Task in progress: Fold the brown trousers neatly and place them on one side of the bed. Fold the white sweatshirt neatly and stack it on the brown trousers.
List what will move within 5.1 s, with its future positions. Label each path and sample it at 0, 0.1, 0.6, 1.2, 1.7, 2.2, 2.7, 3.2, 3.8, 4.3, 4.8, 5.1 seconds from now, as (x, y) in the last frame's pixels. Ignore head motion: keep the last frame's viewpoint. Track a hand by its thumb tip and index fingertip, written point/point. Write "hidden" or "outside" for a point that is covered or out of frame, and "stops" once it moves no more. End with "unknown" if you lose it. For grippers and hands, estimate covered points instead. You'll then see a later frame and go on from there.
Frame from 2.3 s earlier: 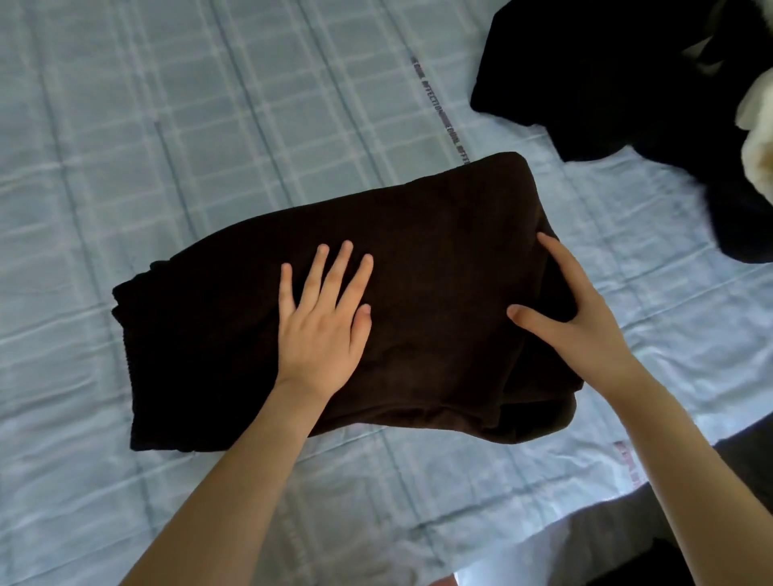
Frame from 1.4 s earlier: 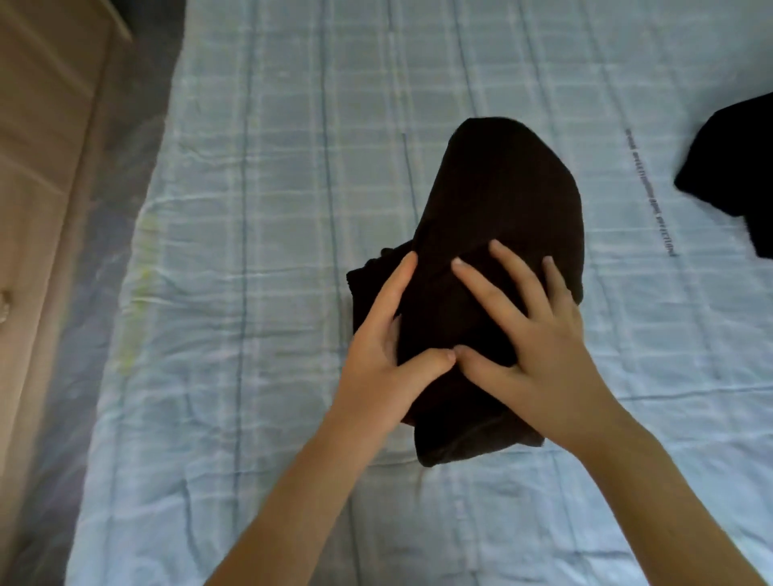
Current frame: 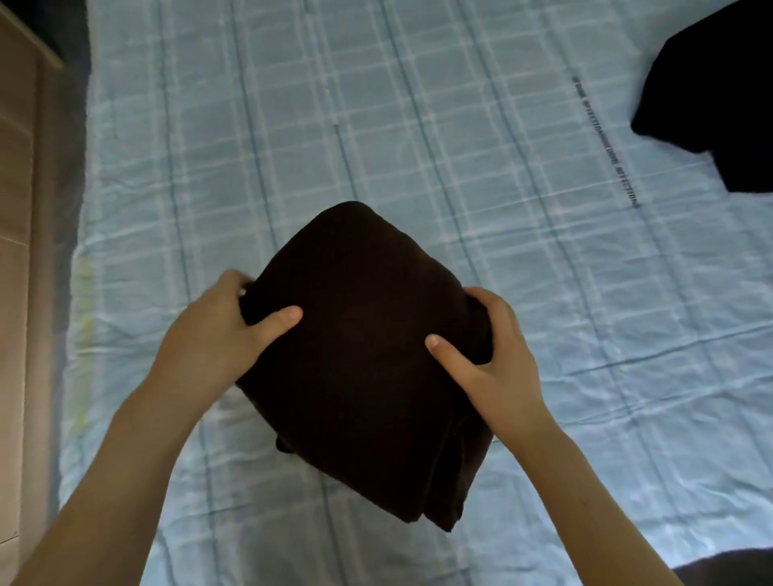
brown trousers: (368, 356) (364, 355) (375, 368) (379, 364) (382, 356) (291, 332) (181, 289) (181, 283) (164, 261) (173, 248) stops
left hand: (308, 310)/(268, 292) (322, 285)/(303, 201) (344, 210)/(330, 229) (336, 299)/(326, 246) (330, 411)/(240, 365) (146, 379)/(61, 313) (37, 290)/(17, 248) (36, 284)/(5, 241) (30, 249)/outside (81, 261)/(69, 218) unknown
right hand: (428, 340)/(459, 291) (427, 334)/(460, 287) (434, 349)/(471, 312) (374, 318)/(403, 262) (405, 323)/(403, 241) (278, 327)/(301, 213) (139, 275)/(201, 216) (138, 271)/(197, 212) (106, 244)/(95, 174) (115, 259)/(116, 197) unknown

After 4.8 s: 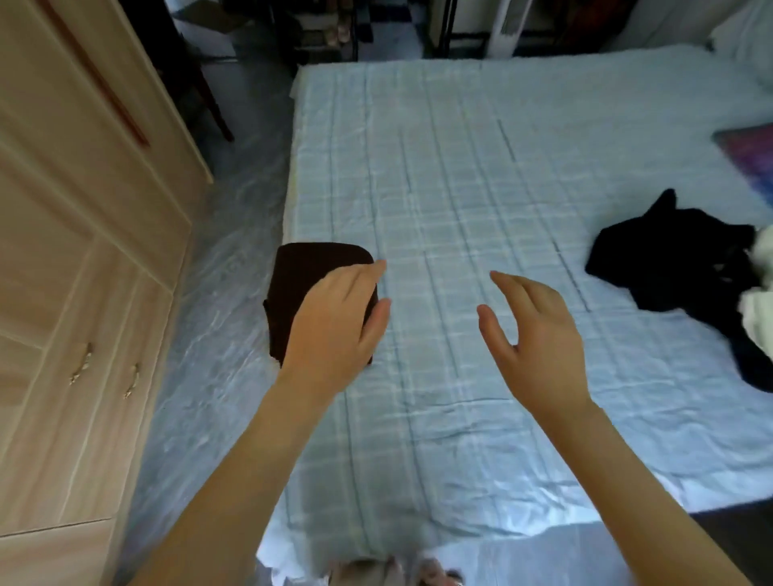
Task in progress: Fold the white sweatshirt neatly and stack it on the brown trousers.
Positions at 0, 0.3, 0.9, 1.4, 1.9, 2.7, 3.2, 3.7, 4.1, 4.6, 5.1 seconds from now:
white hooded sweatshirt: (761, 302) (761, 302) (761, 302) (761, 302) (761, 302) (761, 302) outside outside outside outside outside
left hand: (383, 297)/(378, 265) (564, 549)/(551, 489) outside outside outside outside outside/(772, 268) outside outside outside outside
right hand: (486, 306)/(495, 278) outside/(698, 543) outside outside outside outside outside outside outside outside outside

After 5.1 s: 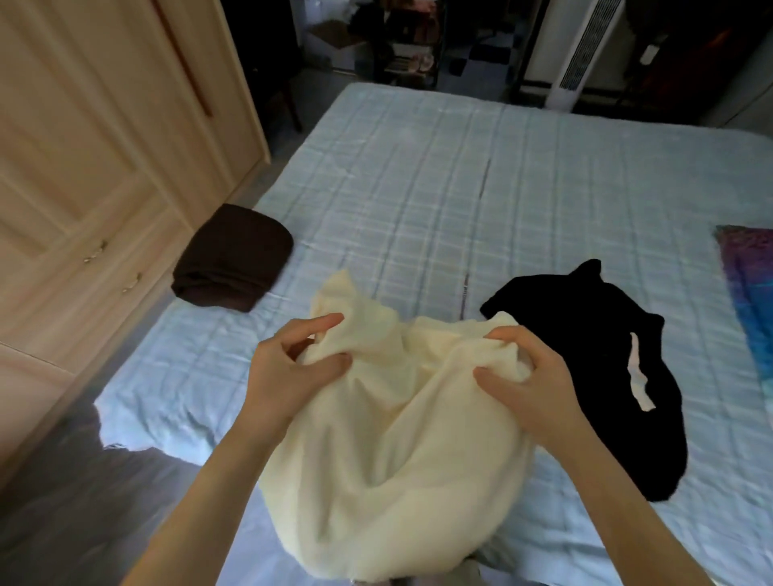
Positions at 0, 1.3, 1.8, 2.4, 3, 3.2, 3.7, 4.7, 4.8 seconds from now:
white hooded sweatshirt: (399, 435) (363, 382) (385, 270) (397, 301) (390, 318) (387, 313) (381, 313) (389, 329) (391, 330)
left hand: (350, 359)/(342, 317) (376, 315)/(380, 298) (380, 199)/(386, 180) (389, 293)/(393, 284) (388, 298)/(392, 285) (365, 334)/(370, 316) (313, 338)/(304, 315) (312, 369)/(301, 343) (314, 352)/(302, 332)
right hand: (477, 377)/(485, 347) (409, 324)/(418, 317) (439, 210)/(442, 203) (409, 302)/(416, 291) (409, 305)/(415, 291) (410, 307)/(418, 292) (397, 384)/(412, 374) (411, 398)/(428, 380) (384, 371)/(392, 351)

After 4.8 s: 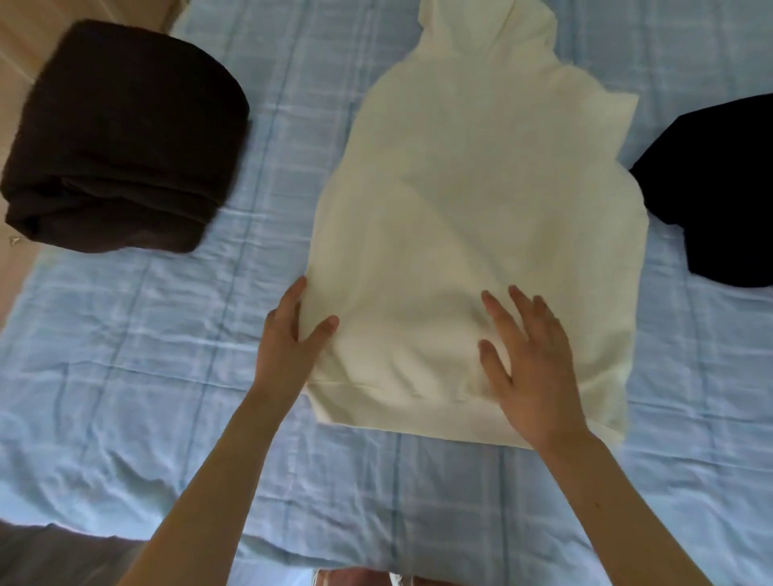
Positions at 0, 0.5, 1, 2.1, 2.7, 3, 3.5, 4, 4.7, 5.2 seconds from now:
white hooded sweatshirt: (477, 248) (458, 231) (481, 234) (424, 187) (353, 196) (311, 179) (332, 171) (457, 225) (474, 238) (475, 229)
left hand: (336, 315)/(302, 278) (354, 309)/(341, 249) (346, 247)/(349, 224) (206, 179)/(192, 104) (151, 173)/(142, 141) (117, 158)/(99, 117) (167, 114)/(158, 58) (348, 177)/(327, 162) (420, 152)/(431, 121) (381, 167)/(365, 144)
right hand: (491, 338)/(494, 292) (404, 246)/(398, 219) (485, 228)/(467, 194) (333, 249)/(328, 172) (267, 250)/(279, 222) (177, 191)/(209, 122) (316, 153)/(349, 106) (376, 244)/(397, 228) (550, 202)/(558, 185) (477, 247)/(471, 212)

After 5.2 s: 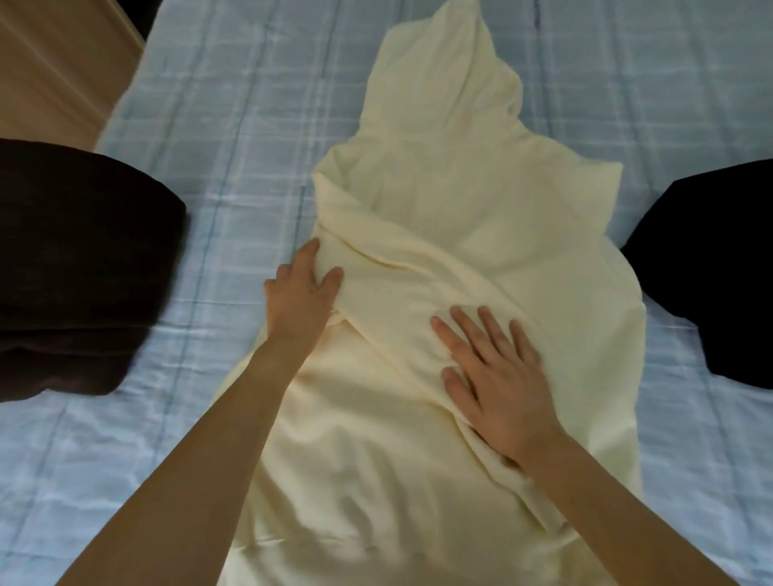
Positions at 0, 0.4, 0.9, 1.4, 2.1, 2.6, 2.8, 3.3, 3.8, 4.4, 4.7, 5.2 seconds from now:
white hooded sweatshirt: (447, 338) (421, 334) (394, 321) (392, 309) (390, 328) (390, 331) (400, 333) (400, 334) (368, 333) (371, 323) (391, 308) (393, 309)
left hand: (334, 269)/(315, 241) (258, 235)/(259, 217) (286, 314)/(272, 274) (220, 303)/(236, 281) (346, 253)/(340, 218) (426, 298)/(418, 261) (545, 296)/(549, 249) (451, 265)/(452, 219) (428, 254)/(417, 219) (500, 308)/(496, 284) (517, 298)/(517, 266) (522, 316)/(528, 281)
right hand: (450, 368)/(441, 320) (420, 355)/(411, 309) (315, 224)/(314, 193) (359, 210)/(359, 210) (404, 338)/(411, 300) (597, 342)/(643, 305) (598, 292)/(630, 265) (544, 304)/(540, 274) (478, 289)/(470, 273) (584, 291)/(580, 273) (685, 293)/(709, 257) (731, 311)/(756, 270)

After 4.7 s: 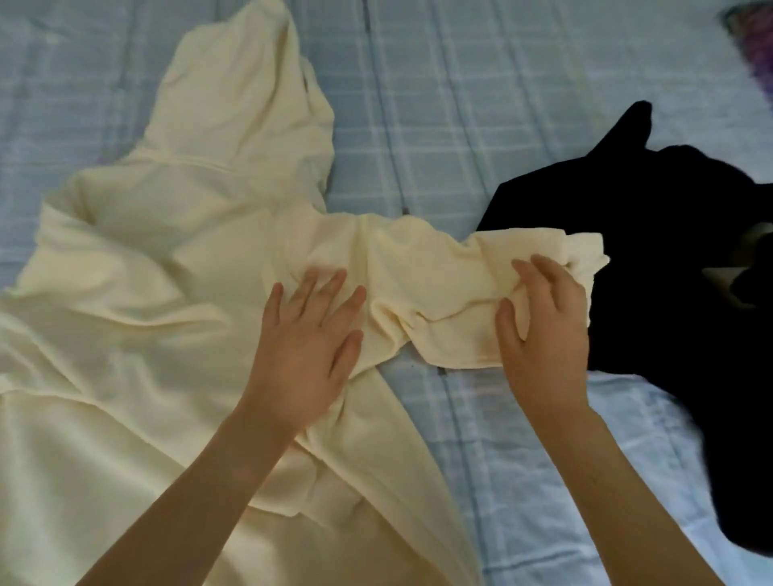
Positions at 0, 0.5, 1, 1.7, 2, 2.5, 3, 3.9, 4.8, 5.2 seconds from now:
white hooded sweatshirt: (205, 375) (215, 371) (296, 389) (528, 271) (582, 262) (535, 300) (277, 436) (212, 430) (201, 433) (227, 413)
left hand: (355, 332)/(358, 294) (372, 345)/(377, 304) (449, 339)/(453, 286) (725, 279)/(713, 243) outside outside (511, 279)/(524, 226) (104, 441)/(78, 404) (23, 479)/outside (207, 420)/(211, 370)
right hand: (508, 301)/(522, 263) (549, 311)/(563, 269) (631, 286)/(638, 243) outside outside outside (535, 300)/(560, 225) (96, 465)/(102, 389) (247, 387)/(255, 329) (313, 360)/(314, 315)

